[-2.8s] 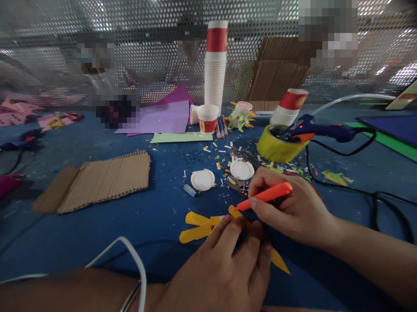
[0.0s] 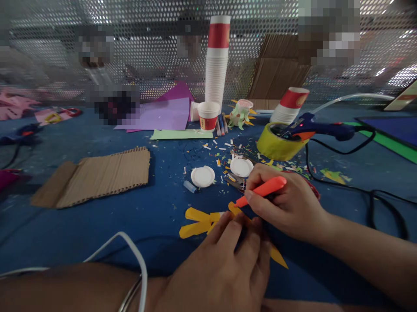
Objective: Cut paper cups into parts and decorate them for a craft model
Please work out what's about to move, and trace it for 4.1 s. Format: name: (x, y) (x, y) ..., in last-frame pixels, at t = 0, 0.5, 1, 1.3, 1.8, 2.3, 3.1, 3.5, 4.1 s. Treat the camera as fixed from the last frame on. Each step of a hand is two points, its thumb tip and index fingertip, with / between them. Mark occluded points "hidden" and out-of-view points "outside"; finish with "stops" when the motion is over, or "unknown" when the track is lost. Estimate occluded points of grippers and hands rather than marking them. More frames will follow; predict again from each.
left hand: (271, 290)/(272, 240) (262, 274)/(271, 240) (260, 269)/(269, 239) (260, 269)/(269, 239) (262, 268)/(270, 239) (262, 268)/(270, 238) (263, 267)/(269, 240) (261, 268)/(269, 239) (265, 278)/(269, 239)
right hand: (249, 193)/(253, 199) (248, 192)/(254, 198) (247, 193)/(252, 198) (245, 194)/(251, 201) (251, 189)/(254, 196) (248, 191)/(251, 197) (248, 192)/(252, 200) (248, 193)/(252, 200) (246, 188)/(242, 190)

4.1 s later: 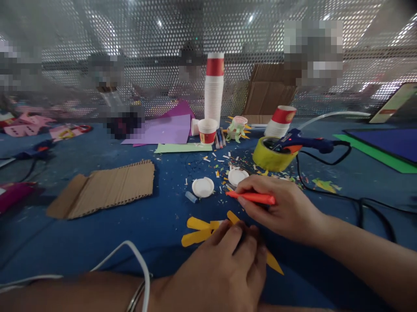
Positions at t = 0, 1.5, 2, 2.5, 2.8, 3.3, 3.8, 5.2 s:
orange marker pen: (252, 198) (249, 214) stops
pointed yellow paper strip with cardboard piece: (269, 257) (262, 255) (262, 254) (250, 241) (248, 240) (245, 237) (241, 226) (243, 185)
left hand: (264, 284)/(266, 245) (259, 263)/(255, 243) (264, 261)/(256, 244) (252, 244)/(246, 218) (250, 253)/(246, 231) (243, 246)/(243, 227) (238, 234)/(237, 219) (195, 178)/(191, 183)
right hand: (242, 197)/(239, 198) (256, 211)/(245, 210) (253, 202)/(242, 201) (252, 210)/(252, 213) (253, 213)/(252, 217) (253, 214)/(254, 218) (252, 209)/(251, 212) (247, 192)/(248, 190)

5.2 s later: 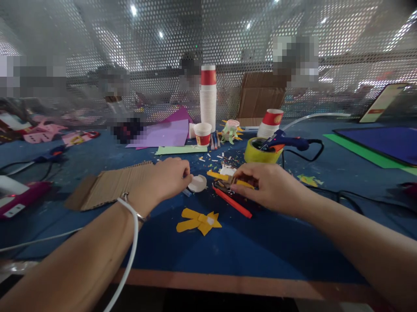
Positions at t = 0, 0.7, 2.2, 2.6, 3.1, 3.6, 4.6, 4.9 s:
pointed yellow paper strip with cardboard piece: (228, 179) (222, 206) stops
white paper cup bottom: (197, 183) (202, 167) (212, 165) (209, 165) (194, 151) (194, 153) (199, 154) (202, 158)
white paper cup bottom: (227, 172) (227, 175) (224, 176) (222, 175) (218, 184) stops
left hand: (190, 175)/(186, 179) (196, 162)/(191, 164) (220, 167)/(219, 169) (222, 173)/(217, 169) (196, 151)/(198, 149) (196, 151)/(198, 149) (199, 155)/(200, 147) (199, 157)/(201, 149)
right hand: (232, 185)/(235, 184) (238, 181)/(236, 183) (233, 171)/(236, 175) (228, 172)/(233, 173) (227, 187)/(228, 189) (227, 216)/(231, 212) (225, 211)/(226, 206) (229, 204)/(228, 203)

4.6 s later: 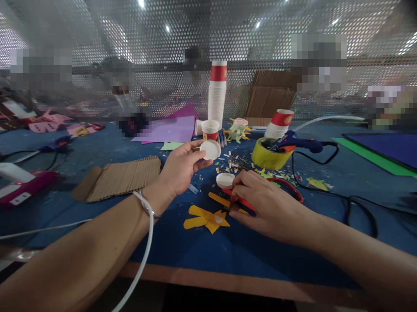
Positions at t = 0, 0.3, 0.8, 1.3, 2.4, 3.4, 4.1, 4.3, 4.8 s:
pointed yellow paper strip with cardboard piece: (228, 204) (230, 203) (238, 170) (235, 173) (226, 166) (213, 155) (212, 160) (212, 159) (209, 158)
white paper cup bottom: (210, 150) (212, 155) (217, 167) (227, 166) (226, 167) (212, 155) (213, 160) (213, 159) (211, 157)
white paper cup bottom: (225, 180) (225, 180) (225, 180) hidden hidden (225, 180) (230, 178) (230, 174) (228, 168)
left hand: (208, 151)/(210, 143) (207, 153)/(210, 146) (218, 167)/(215, 157) (237, 181)/(240, 168) (227, 167)/(224, 162) (213, 157)/(214, 150) (214, 161)/(213, 159) stops
right hand: (233, 210)/(233, 204) (238, 203)/(237, 202) (243, 175)/(246, 173) (239, 179)/(240, 174) (242, 173)/(237, 168) (239, 184)/(232, 188) (237, 180)/(241, 184) (238, 174)/(241, 178) (243, 169)/(241, 164)

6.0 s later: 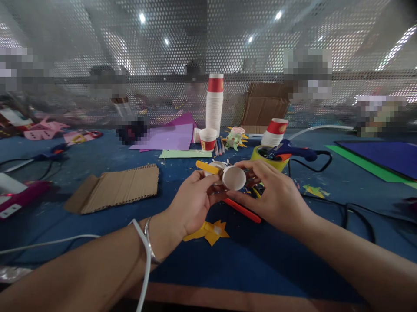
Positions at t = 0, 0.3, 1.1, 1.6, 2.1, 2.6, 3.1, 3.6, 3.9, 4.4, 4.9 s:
pointed yellow paper strip with cardboard piece: (212, 170) (214, 171) (223, 177) (231, 179) (231, 184) (231, 187) (224, 192) (215, 192) hidden hidden hidden
white paper cup bottom: (219, 167) (221, 167) (230, 178) (233, 181) (233, 184) (233, 180) (231, 182) (226, 179) (230, 177) (230, 178) (233, 180)
white paper cup bottom: (234, 179) (235, 180) (240, 181) (247, 181) (247, 183) (245, 184) (242, 187) (236, 185) (236, 187) (237, 188) (239, 189)
left hand: (219, 175)/(215, 174) (222, 177)/(216, 177) (229, 186)/(229, 188) (244, 191)/(244, 189) (248, 206)/(252, 198) (248, 203)/(238, 199) (252, 204)/(233, 188) (241, 193)/(228, 186) (239, 181)/(231, 181) (236, 179)/(229, 183) (238, 183)/(234, 184)
right hand: (228, 190)/(234, 168) (230, 189)/(234, 170) (235, 186)/(236, 172) (245, 191)/(243, 170) (245, 196)/(242, 169) (243, 199)/(240, 170) (245, 196)/(237, 177) (240, 195)/(232, 179) (247, 188)/(234, 181) (251, 186)/(236, 183) (250, 184)/(244, 183)

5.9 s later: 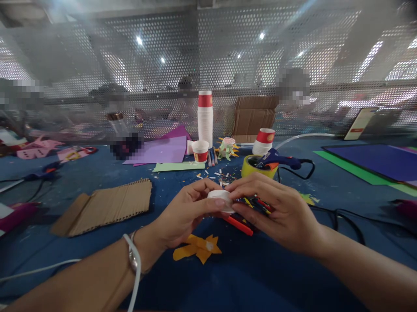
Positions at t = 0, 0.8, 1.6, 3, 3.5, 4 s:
pointed yellow paper strip with cardboard piece: hidden hidden hidden (205, 193) (201, 185) (204, 180)
white paper cup bottom: (219, 196) (219, 200) (218, 199) (226, 193) (219, 185) (219, 186)
white paper cup bottom: (223, 205) (225, 208) (224, 207) hidden (221, 194) (221, 193)
left hand: (230, 202)/(224, 197) (231, 211)/(222, 203) (232, 202)/(222, 203) (235, 221)/(224, 177) (225, 193)/(224, 180) (219, 182)/(228, 185)
right hand: (235, 205)/(230, 201) (238, 206)/(230, 206) (237, 205)/(234, 210) (235, 191)/(241, 186) (236, 191)/(234, 186) (235, 195)/(231, 191)

